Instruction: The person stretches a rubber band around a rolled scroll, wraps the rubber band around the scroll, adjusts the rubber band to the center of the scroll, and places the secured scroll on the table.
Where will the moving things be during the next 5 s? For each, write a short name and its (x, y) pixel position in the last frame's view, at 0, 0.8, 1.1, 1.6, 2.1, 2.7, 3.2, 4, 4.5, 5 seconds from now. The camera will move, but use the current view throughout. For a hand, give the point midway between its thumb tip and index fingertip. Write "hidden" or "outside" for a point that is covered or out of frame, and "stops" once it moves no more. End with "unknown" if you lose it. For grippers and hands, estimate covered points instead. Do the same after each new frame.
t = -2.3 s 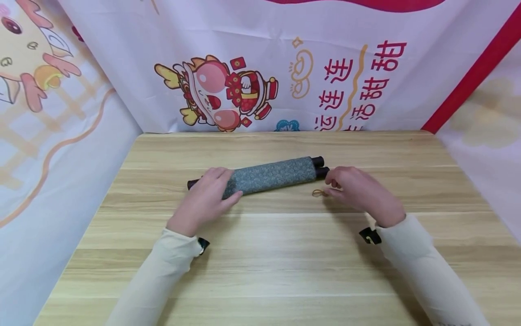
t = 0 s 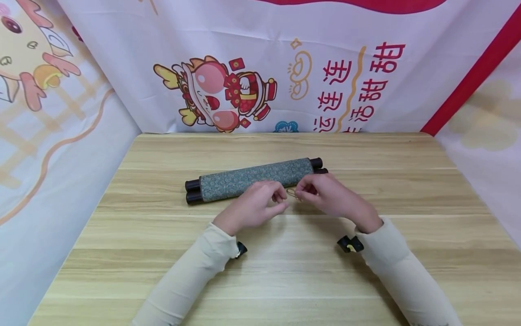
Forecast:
thin tan rubber band: (291, 193) (289, 194) (287, 191) (284, 186) (284, 184) (283, 188) (281, 198) (284, 199) (283, 191) (301, 192)
left hand: (284, 202) (283, 198) (276, 193) (268, 187) (261, 181) (265, 185) (274, 192) (275, 193) (264, 184) (266, 184)
right hand: (293, 195) (287, 197) (291, 194) (294, 191) (299, 187) (294, 190) (288, 192) (287, 198) (295, 189) (308, 188)

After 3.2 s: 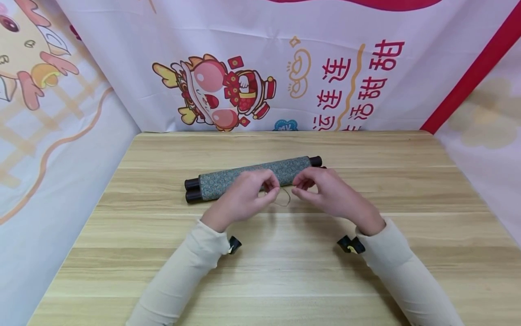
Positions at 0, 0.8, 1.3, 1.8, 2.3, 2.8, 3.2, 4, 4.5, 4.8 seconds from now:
rolled green patterned scroll: (256, 178) (256, 178) (256, 178) (256, 178) (256, 178) (257, 179) (256, 180) (248, 176) (242, 177) (233, 182)
thin tan rubber band: (282, 197) (285, 198) (283, 189) (301, 191) (316, 187) (326, 186) (329, 184) (332, 175) (328, 172) (334, 172)
left hand: (274, 191) (275, 192) (264, 183) (266, 183) (276, 169) (291, 170) (303, 168) (297, 169) (290, 168) (282, 171)
right hand: (288, 191) (287, 196) (296, 188) (309, 187) (323, 184) (327, 182) (331, 180) (330, 170) (329, 167) (327, 167)

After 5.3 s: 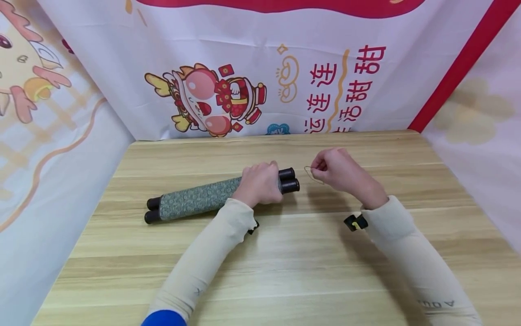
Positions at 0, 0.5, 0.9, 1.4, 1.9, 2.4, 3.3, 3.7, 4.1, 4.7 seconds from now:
rolled green patterned scroll: (221, 195) (223, 201) (223, 202) (222, 202) (222, 201) (222, 202) (225, 202) (225, 203) (228, 203) (232, 206)
thin tan rubber band: (313, 174) (304, 182) (294, 181) (292, 182) (293, 183) (289, 186) (295, 179) (295, 180) (298, 185) (295, 186)
left hand: (273, 184) (275, 193) (275, 195) (274, 192) (274, 192) (274, 194) (275, 199) (271, 197) (272, 198) (276, 199)
right hand: (308, 172) (299, 177) (293, 181) (293, 186) (295, 190) (288, 193) (294, 166) (292, 171) (293, 181) (291, 184)

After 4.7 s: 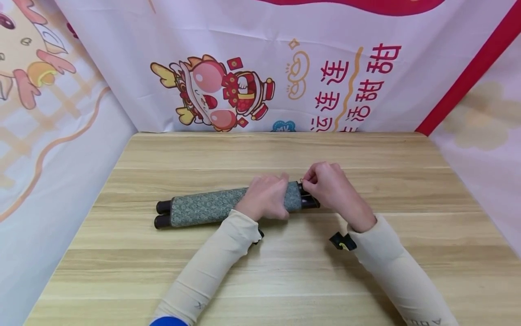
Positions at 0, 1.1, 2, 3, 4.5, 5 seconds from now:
rolled green patterned scroll: (237, 204) (239, 205) (233, 203) (235, 205) (217, 198) (219, 203)
thin tan rubber band: (302, 186) (295, 186) hidden hidden (280, 187) (272, 204)
left hand: (282, 198) (284, 204) (280, 190) (283, 199) (267, 171) (268, 175)
right hand: (299, 183) (290, 185) (288, 196) (282, 184) (274, 216) (275, 236)

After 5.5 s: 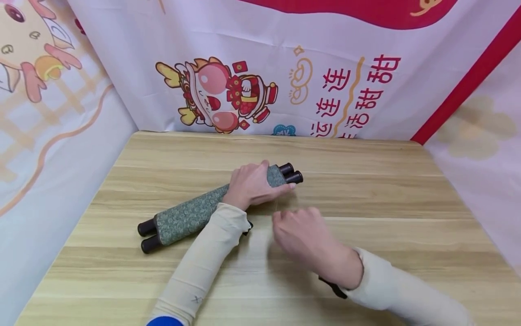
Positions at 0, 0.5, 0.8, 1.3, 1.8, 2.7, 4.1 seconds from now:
rolled green patterned scroll: (222, 206) (224, 212) (228, 209) (235, 206) (235, 207) (236, 205) (243, 198)
thin tan rubber band: (274, 203) (286, 199) (292, 197) (302, 199) (301, 198) (299, 192) hidden
left hand: (276, 177) (276, 174) (285, 179) (288, 195) (287, 197) (292, 197) (302, 188)
right hand: (282, 224) (290, 185) (285, 190) (288, 200) (289, 200) (289, 194) (307, 169)

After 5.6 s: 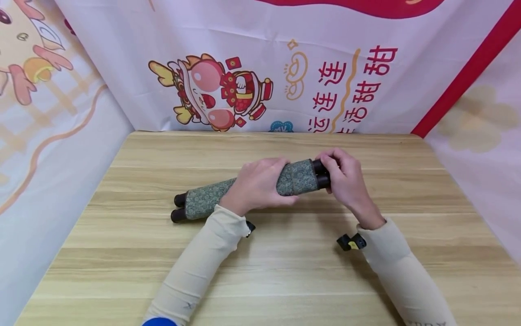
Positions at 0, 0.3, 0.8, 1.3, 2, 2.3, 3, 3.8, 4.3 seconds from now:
rolled green patterned scroll: (253, 188) (250, 189) (253, 187) (260, 182) (264, 180) (261, 181) (263, 180) (265, 177) (272, 174)
thin tan rubber band: (293, 179) (292, 178) (290, 176) (289, 175) (288, 175) hidden hidden (276, 175) (273, 174)
left hand: (293, 181) (301, 179) (297, 177) (288, 178) (287, 177) (294, 176) (294, 176) (287, 175) (277, 176)
right hand: (315, 157) (313, 158) (317, 156) (323, 152) (326, 150) (325, 151) (327, 151) (329, 148) (335, 145)

